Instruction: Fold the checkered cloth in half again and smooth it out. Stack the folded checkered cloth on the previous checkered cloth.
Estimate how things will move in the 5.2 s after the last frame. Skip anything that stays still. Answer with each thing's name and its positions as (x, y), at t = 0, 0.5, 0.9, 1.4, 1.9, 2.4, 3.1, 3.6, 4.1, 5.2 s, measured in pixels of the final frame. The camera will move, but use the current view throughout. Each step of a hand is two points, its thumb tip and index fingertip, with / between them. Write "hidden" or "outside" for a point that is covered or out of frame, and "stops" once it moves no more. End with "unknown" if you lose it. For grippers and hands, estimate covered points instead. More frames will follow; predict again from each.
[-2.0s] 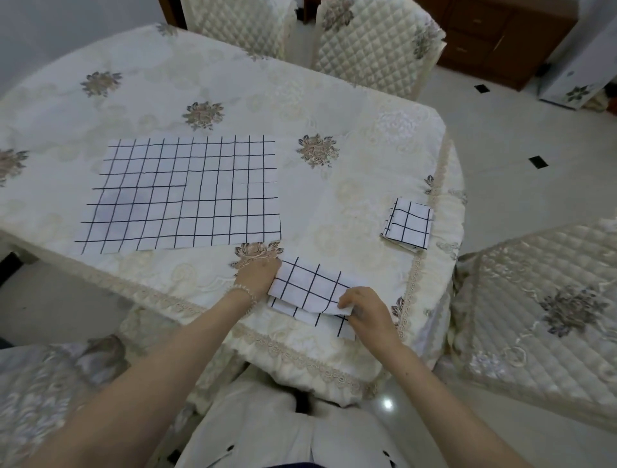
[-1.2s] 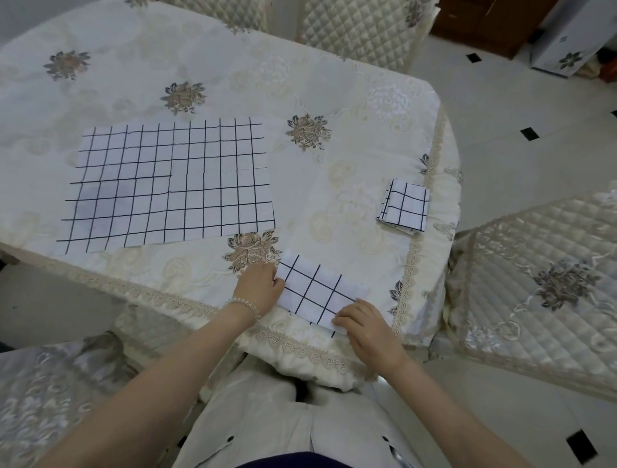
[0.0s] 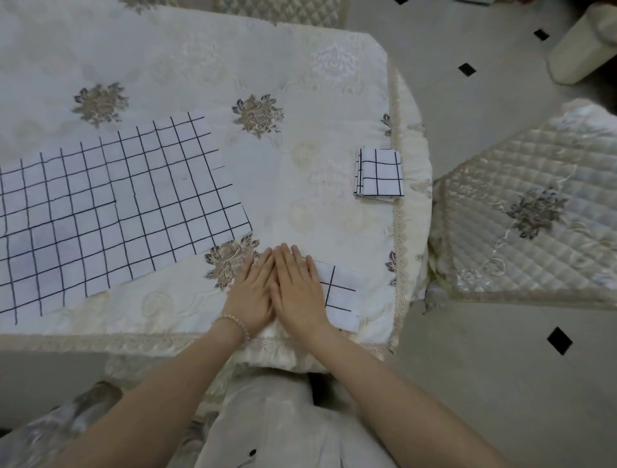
white checkered cloth: (312, 292) (312, 292) (311, 298) (316, 238) (321, 229) (315, 244) (306, 267) (297, 270) (297, 270) (408, 146)
left hand: (280, 288)/(278, 257) (283, 285)/(274, 256) (284, 280)/(282, 244) (294, 240)/(298, 250) (290, 229)/(288, 220) (279, 225)/(292, 220) (281, 255)/(281, 240) (300, 277)/(297, 251) (301, 276)/(290, 243) (322, 235)/(313, 203)
right hand: (274, 280)/(280, 253) (338, 289)/(349, 262) (316, 271)/(319, 268) (334, 224)/(329, 224) (348, 231)/(343, 225) (356, 235)/(342, 232) (332, 260)/(332, 244) (302, 266)/(304, 238) (301, 270)/(305, 249) (403, 159)/(403, 153)

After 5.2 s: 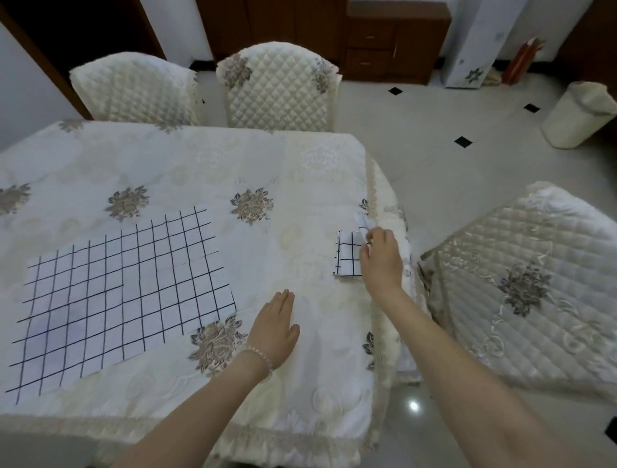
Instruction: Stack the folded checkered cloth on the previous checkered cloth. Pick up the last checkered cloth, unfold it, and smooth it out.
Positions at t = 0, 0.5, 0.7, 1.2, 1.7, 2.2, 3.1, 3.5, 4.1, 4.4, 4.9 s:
white checkered cloth: (366, 236) (355, 246) (353, 250) (358, 252) (356, 250) (355, 249) (358, 257) stops
white checkered cloth: (123, 294) (123, 294) (123, 294) (123, 294) (123, 294) (123, 294) (123, 293) (160, 287) (166, 297) (196, 281) (232, 261)
left hand: (296, 318)/(289, 286) (305, 306)/(301, 277) (308, 306)/(305, 277) (295, 314)/(293, 285) (290, 310)/(288, 280) (273, 320)/(271, 290) (213, 322)/(209, 305) (245, 356)/(248, 334) (224, 286)/(211, 250) (179, 243)/(179, 240) (152, 244)/(156, 246)
right hand: (369, 244)/(370, 239) (355, 261)/(347, 242) (342, 256)/(335, 243) (341, 255)/(346, 235) (339, 243)/(361, 221) (332, 254)/(350, 228) (311, 248)/(323, 223) (252, 306)/(249, 280) (244, 260)/(231, 255) (261, 251)/(253, 235) (278, 229)/(272, 243)

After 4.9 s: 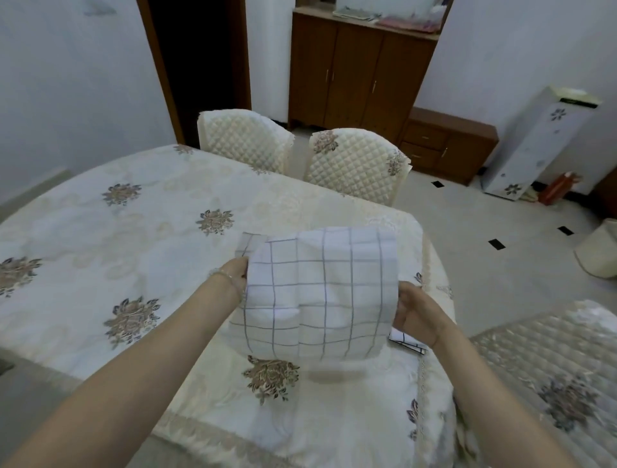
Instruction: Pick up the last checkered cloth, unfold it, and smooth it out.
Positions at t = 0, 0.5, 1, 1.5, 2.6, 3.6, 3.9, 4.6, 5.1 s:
white checkered cloth: (316, 294) (305, 336) (295, 349) (299, 335) (308, 329) stops
left hand: (257, 262)/(264, 265) (255, 264)/(269, 272) (240, 315)/(225, 305) (243, 321)/(228, 313) (234, 352)/(222, 334) (303, 331)/(303, 310) (286, 312)/(283, 293) (294, 260)/(289, 244) (293, 260)/(289, 243)
right hand: (383, 279)/(374, 288) (356, 308)/(371, 313) (347, 340)/(348, 341) (356, 350)/(360, 349) (365, 372)/(378, 365) (313, 319)/(321, 302) (342, 317)/(351, 300) (354, 271)/(362, 260) (342, 265)/(347, 253)

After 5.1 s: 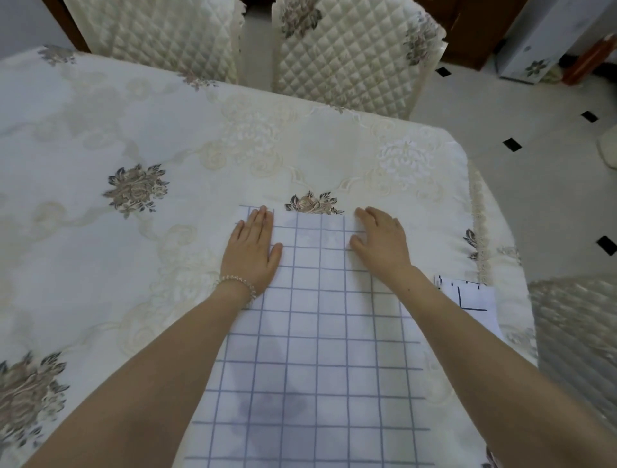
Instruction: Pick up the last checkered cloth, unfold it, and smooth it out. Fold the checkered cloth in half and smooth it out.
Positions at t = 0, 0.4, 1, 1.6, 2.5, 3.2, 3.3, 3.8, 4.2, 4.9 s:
white checkered cloth: (316, 326) (317, 324) (324, 371) (323, 410) (314, 424) (312, 428) stops
left hand: (277, 243)/(266, 212) (276, 242)/(265, 212) (246, 298)/(249, 310) outside outside outside outside outside/(351, 430) (274, 439)/(273, 385) (277, 413)/(282, 370)
right hand: (355, 237)/(361, 214) (356, 227)/(357, 219) (387, 338)/(384, 341) outside outside outside outside outside outside (286, 407)/(289, 364)

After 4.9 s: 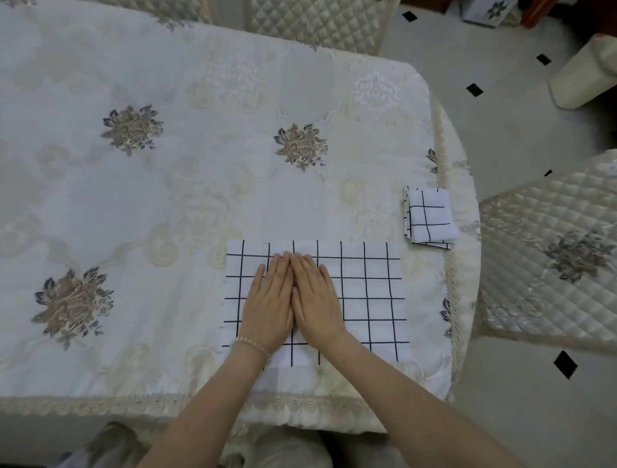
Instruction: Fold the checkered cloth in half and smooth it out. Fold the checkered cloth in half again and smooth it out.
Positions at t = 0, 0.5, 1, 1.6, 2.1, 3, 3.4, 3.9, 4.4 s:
white checkered cloth: (314, 301) (314, 301) (314, 301) (314, 301) (314, 301) (316, 302) (355, 302) (352, 295) (358, 296)
left hand: (289, 288)/(287, 263) (290, 289)/(284, 259) (343, 271)/(339, 251) (262, 266)/(247, 242) (239, 265)/(222, 237) (243, 300)/(235, 310) (357, 288)/(360, 297) (311, 312)/(315, 305) (320, 328)/(317, 317)
right hand: (295, 284)/(293, 257) (362, 268)/(368, 241) (365, 267)/(372, 241) (364, 267)/(370, 243) (338, 315)/(339, 268) (336, 315)/(339, 269) (374, 276)/(360, 283) (388, 295)/(394, 286) (402, 290)/(408, 277)

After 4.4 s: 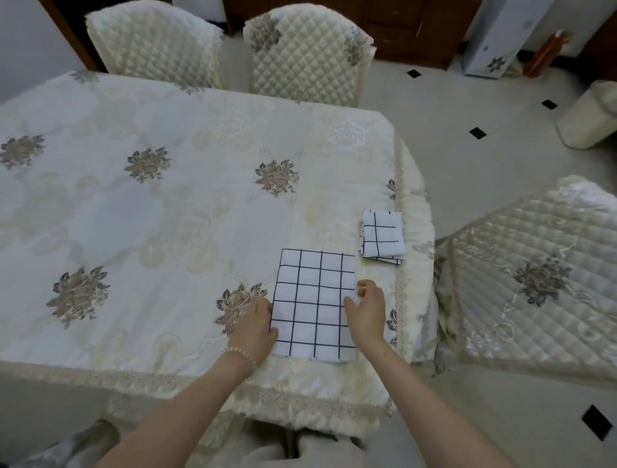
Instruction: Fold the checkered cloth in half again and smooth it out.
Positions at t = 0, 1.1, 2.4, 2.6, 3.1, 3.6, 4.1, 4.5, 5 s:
white checkered cloth: (313, 303) (312, 303) (312, 303) (312, 303) (312, 303) (312, 303) (300, 323) (300, 326) (302, 330)
left hand: (270, 326)/(269, 315) (315, 277)/(316, 258) (287, 290)/(281, 264) (287, 306)/(283, 279) (255, 282)/(261, 276) (278, 311)/(290, 287) (246, 281)/(262, 298) (261, 328)/(259, 319) (259, 332)/(264, 330)
right hand: (348, 297)/(355, 286) (327, 290)/(334, 266) (334, 275)/(344, 253) (333, 275)/(343, 253) (327, 275)/(327, 253) (324, 261)/(322, 253) (326, 324)/(318, 317) (328, 364)/(315, 350) (307, 358)/(311, 357)

